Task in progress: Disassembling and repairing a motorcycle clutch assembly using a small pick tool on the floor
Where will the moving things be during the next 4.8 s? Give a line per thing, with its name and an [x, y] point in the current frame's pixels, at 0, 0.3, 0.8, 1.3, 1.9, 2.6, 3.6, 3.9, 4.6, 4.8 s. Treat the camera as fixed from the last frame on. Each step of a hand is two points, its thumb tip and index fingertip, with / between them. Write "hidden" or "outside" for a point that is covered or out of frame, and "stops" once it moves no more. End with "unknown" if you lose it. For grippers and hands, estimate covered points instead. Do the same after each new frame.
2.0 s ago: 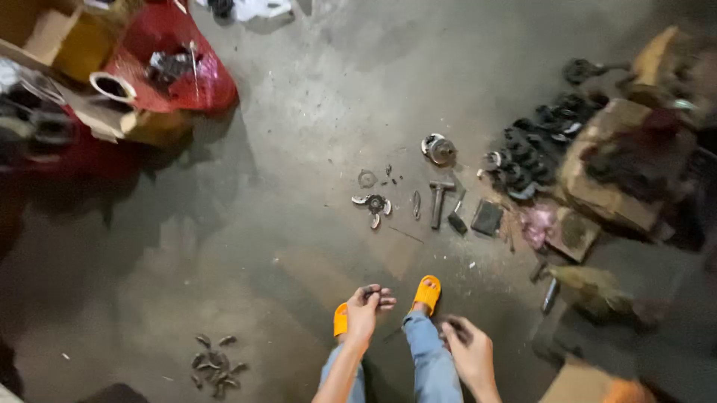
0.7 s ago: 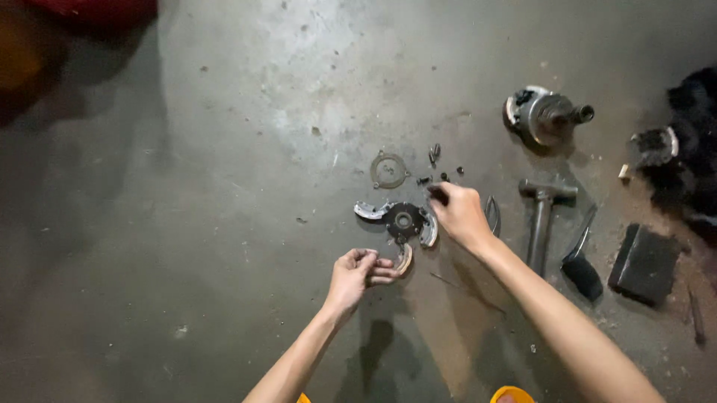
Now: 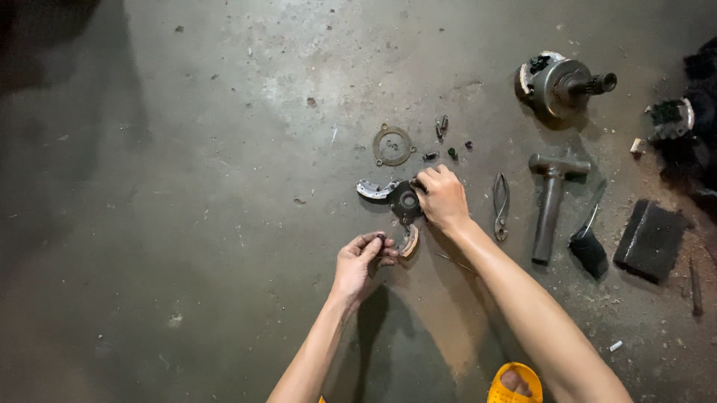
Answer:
left hand: [378, 240]/[381, 235] [377, 246]/[384, 241] [383, 245]/[385, 244] [409, 254]/[407, 252] [380, 226]/[383, 217] [397, 200]/[396, 205] [401, 226]/[404, 223] [369, 199]/[353, 172] [420, 256]/[404, 181] [403, 235]/[402, 175]
right hand: [416, 187]/[420, 186] [415, 185]/[421, 183] [409, 181]/[415, 179] [421, 251]/[420, 245] [427, 208]/[431, 202] [447, 209]/[449, 200] [445, 201]/[454, 199] [441, 193]/[444, 187] stops

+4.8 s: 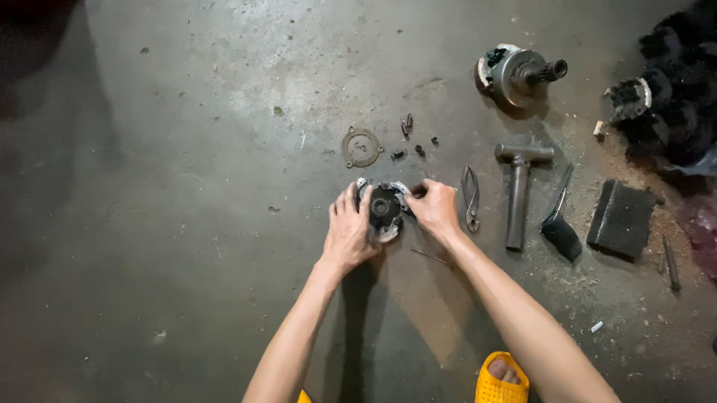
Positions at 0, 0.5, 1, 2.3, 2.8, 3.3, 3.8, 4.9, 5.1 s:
three-shoe clutch assembly: [382, 208] [382, 210] [377, 214] [380, 218] [369, 216] [366, 214] [356, 216] [380, 253] [386, 252]
left hand: [374, 243]/[367, 184] [381, 245]/[356, 184] [352, 219]/[368, 186] [372, 249]/[372, 191] [362, 235]/[345, 195] [341, 241]/[356, 188] [318, 231]/[310, 204] [394, 294]/[376, 206] [405, 306]/[363, 200]
right hand: [407, 197]/[411, 195] [410, 198]/[415, 196] [389, 248]/[397, 246] [388, 238]/[400, 244] [392, 246]/[390, 240] [387, 235]/[397, 243] [377, 236]/[339, 198] [413, 187]/[379, 202] [397, 249]/[371, 206]

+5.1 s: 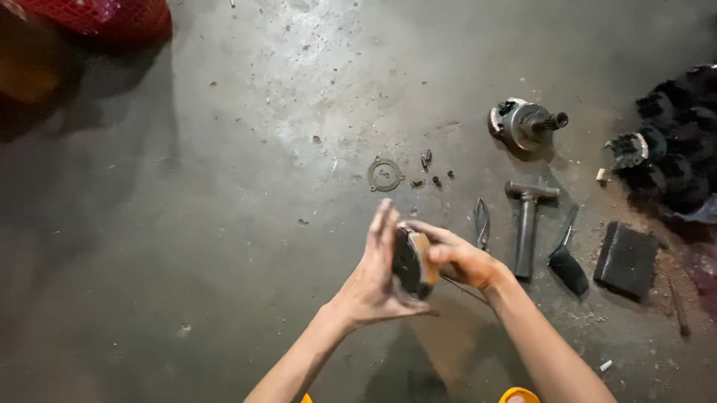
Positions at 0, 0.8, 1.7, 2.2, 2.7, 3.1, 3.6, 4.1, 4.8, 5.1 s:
three-shoe clutch assembly: [412, 261] [396, 265] [403, 254] [383, 241] [392, 231] [396, 231] [396, 231] [393, 240] [398, 227] [397, 221]
small coil spring: [417, 184] [417, 184] [417, 184] [417, 184] [402, 222] [403, 238] hidden hidden hidden hidden
small coil spring: [425, 162] [425, 162] [425, 162] [425, 162] [425, 162] [425, 162] [425, 162] [425, 162] [413, 196] [401, 224]
left hand: [426, 306]/[398, 208] [423, 304]/[392, 214] [424, 299]/[400, 225] [368, 267]/[351, 241] [397, 249]/[397, 234] [400, 266]/[402, 261] [394, 249]/[394, 245] [408, 268]/[381, 223] [390, 234]/[387, 214] [399, 246]/[402, 241]
right hand: [422, 257]/[401, 225] [436, 223]/[414, 211] [404, 288]/[400, 224] [381, 245]/[387, 216] [411, 245]/[411, 243] [410, 260]/[407, 258] [418, 238]/[422, 234] [412, 244]/[422, 245] [412, 215]/[419, 211] [415, 248]/[410, 244]

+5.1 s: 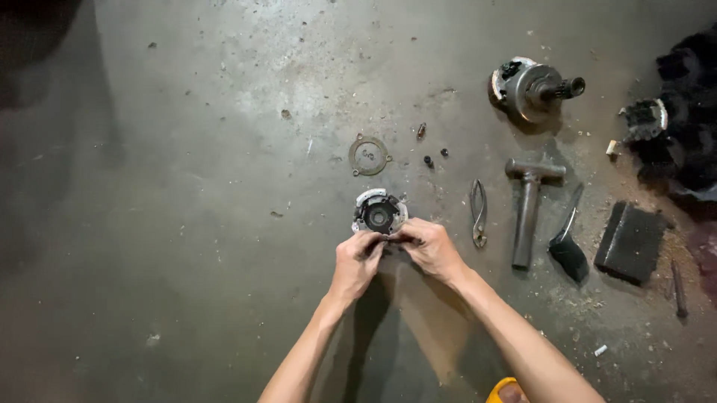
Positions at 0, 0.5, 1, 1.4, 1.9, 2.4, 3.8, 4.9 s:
three-shoe clutch assembly: [380, 215] [383, 218] [381, 226] [389, 225] [379, 208] [386, 215] [408, 240] [414, 245]
thin metal pick tool: hidden [444, 274] [444, 274] [444, 274] [444, 274] [444, 274] [421, 232] [398, 250]
small coil spring: [421, 131] [421, 131] [421, 131] [424, 135] [388, 219] hidden hidden hidden
left hand: [383, 244]/[387, 238] [383, 240]/[381, 239] [387, 248]/[355, 212] [358, 265]/[383, 208] [384, 231]/[390, 219] [382, 239]/[383, 236] [375, 251]/[364, 222] [398, 247]/[390, 233]
right hand: [401, 244]/[396, 241] [420, 222]/[422, 223] [400, 245]/[413, 226] [424, 143]/[435, 142] [392, 225]/[391, 223] [421, 228]/[421, 218] [435, 238]/[444, 242] [418, 260]/[415, 257]

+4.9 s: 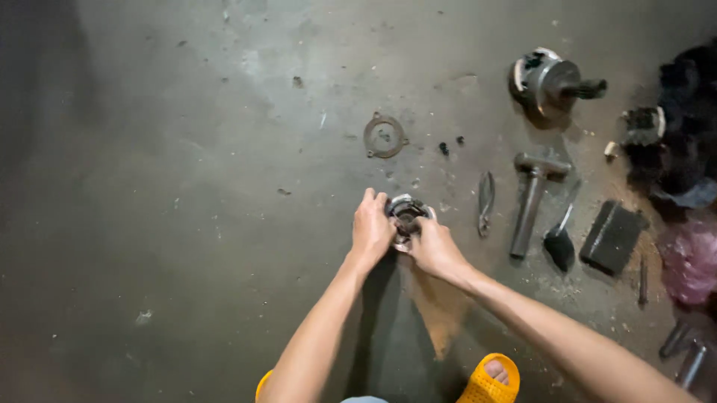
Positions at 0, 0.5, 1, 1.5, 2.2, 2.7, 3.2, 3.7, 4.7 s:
thin metal pick tool: [406, 228] [423, 219] [444, 209] [436, 214] [412, 220] [406, 218] [433, 206] [470, 190] [424, 225]
left hand: [392, 223]/[385, 209] [389, 216]/[388, 207] [403, 238]/[394, 202] [412, 242]/[384, 209] [400, 221]/[389, 200] [397, 216]/[390, 203] [401, 213]/[393, 203] [409, 246]/[416, 193] [411, 232]/[394, 201]
right hand: [414, 237]/[409, 235] [406, 212]/[403, 211] [459, 206]/[459, 209] [446, 215]/[449, 215] [420, 231]/[416, 232] [415, 228]/[415, 228] [413, 201]/[415, 202] [480, 197]/[482, 192] [433, 231]/[432, 233]

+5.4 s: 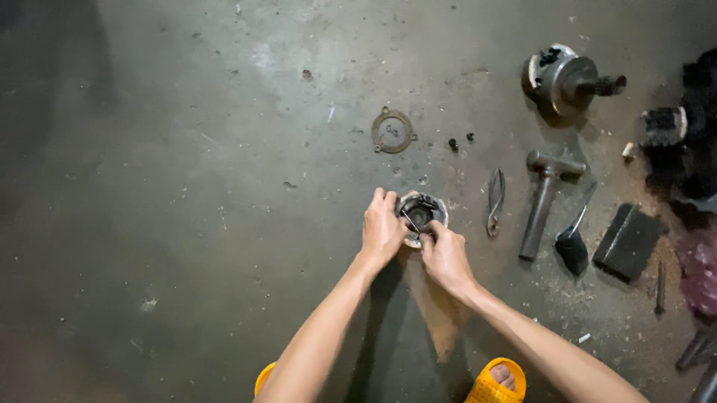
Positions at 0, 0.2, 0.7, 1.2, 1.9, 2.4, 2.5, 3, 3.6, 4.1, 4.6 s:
three-shoe clutch assembly: [421, 217] [421, 220] [429, 225] [417, 222] [423, 213] [429, 216] [428, 215] [421, 226] [421, 217] [420, 203] [423, 202]
thin metal pick tool: [411, 223] [421, 224] hidden hidden [419, 216] [420, 221] [419, 219] [443, 237] [473, 260] [471, 254] hidden
metal pliers: [495, 201] [495, 201] [495, 201] [495, 201] [495, 201] [495, 201] [495, 201] [495, 201] [495, 201] [486, 217] [469, 213]
left hand: [402, 220]/[396, 205] [400, 218]/[398, 207] [411, 216]/[400, 202] [401, 221]/[391, 215] [405, 213]/[407, 189] [409, 216]/[407, 201] [403, 212]/[407, 196] [410, 218]/[405, 202] [408, 203]/[408, 196] [429, 226]/[407, 173] [424, 228]/[412, 172]
right hand: [425, 236]/[420, 233] [429, 231]/[422, 231] [398, 195]/[401, 196] [414, 215]/[414, 207] [430, 226]/[424, 222] [428, 232]/[423, 227] [425, 231]/[421, 227] [421, 216]/[426, 214] [475, 260]/[476, 260] [467, 220]/[471, 216] [461, 204]/[456, 204]

